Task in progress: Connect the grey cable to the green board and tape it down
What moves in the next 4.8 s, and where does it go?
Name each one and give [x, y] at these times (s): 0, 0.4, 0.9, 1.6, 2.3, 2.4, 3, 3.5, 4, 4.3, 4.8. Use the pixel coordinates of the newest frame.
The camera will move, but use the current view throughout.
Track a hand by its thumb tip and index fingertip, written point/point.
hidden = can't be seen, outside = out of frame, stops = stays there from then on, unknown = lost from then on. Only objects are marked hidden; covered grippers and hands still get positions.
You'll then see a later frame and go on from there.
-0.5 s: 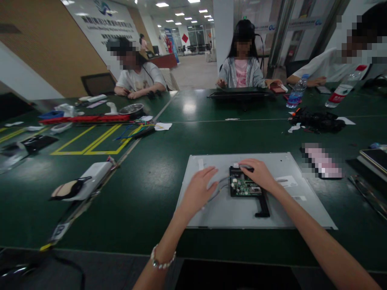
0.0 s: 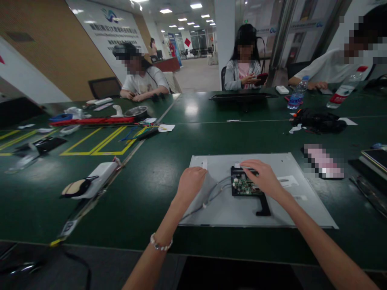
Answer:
white tape strip: [204, 165] [213, 186] [214, 189] [215, 188] [215, 188] [216, 188] [216, 192] [217, 193] [210, 192] [197, 191] [175, 190]
large grey display panel: [254, 189] [254, 189] [254, 189] [254, 189] [254, 189] [254, 189] [254, 189] [254, 189] [246, 190] [230, 189] [206, 188]
green circuit board in black frame: [247, 185] [246, 184] [246, 184] [246, 184] [246, 184] [246, 184] [246, 184] [246, 184] [240, 184] [226, 183] [203, 180]
grey cable: [207, 201] [207, 201] [207, 201] [207, 201] [207, 201] [207, 201] [207, 201] [207, 201] [202, 194] [189, 193] [166, 193]
left hand: [205, 176]/[207, 178] [214, 202]/[220, 198] [209, 201]/[213, 191] [212, 203]/[218, 191] [215, 200]/[219, 188] [216, 199]/[219, 188] [216, 197]/[217, 187] [211, 195]/[212, 186] [192, 199]/[186, 187] [180, 196]/[173, 185] [214, 204]/[212, 187]
right hand: [246, 170]/[239, 167] [230, 200]/[219, 191] [223, 210]/[214, 200] [224, 205]/[217, 204] [225, 215]/[217, 204] [225, 216]/[218, 204] [252, 218]/[243, 204] [316, 197]/[314, 186] [306, 198]/[307, 185] [289, 203]/[289, 188] [255, 217]/[250, 199]

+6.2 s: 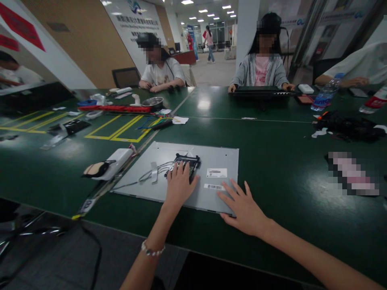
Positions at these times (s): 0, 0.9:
white tape strip: [154, 172] [151, 163]
green circuit board in black frame: [183, 167] [178, 157]
grey cable: [147, 176] [144, 168]
left hand: [195, 175]/[189, 163] [193, 152]/[184, 147]

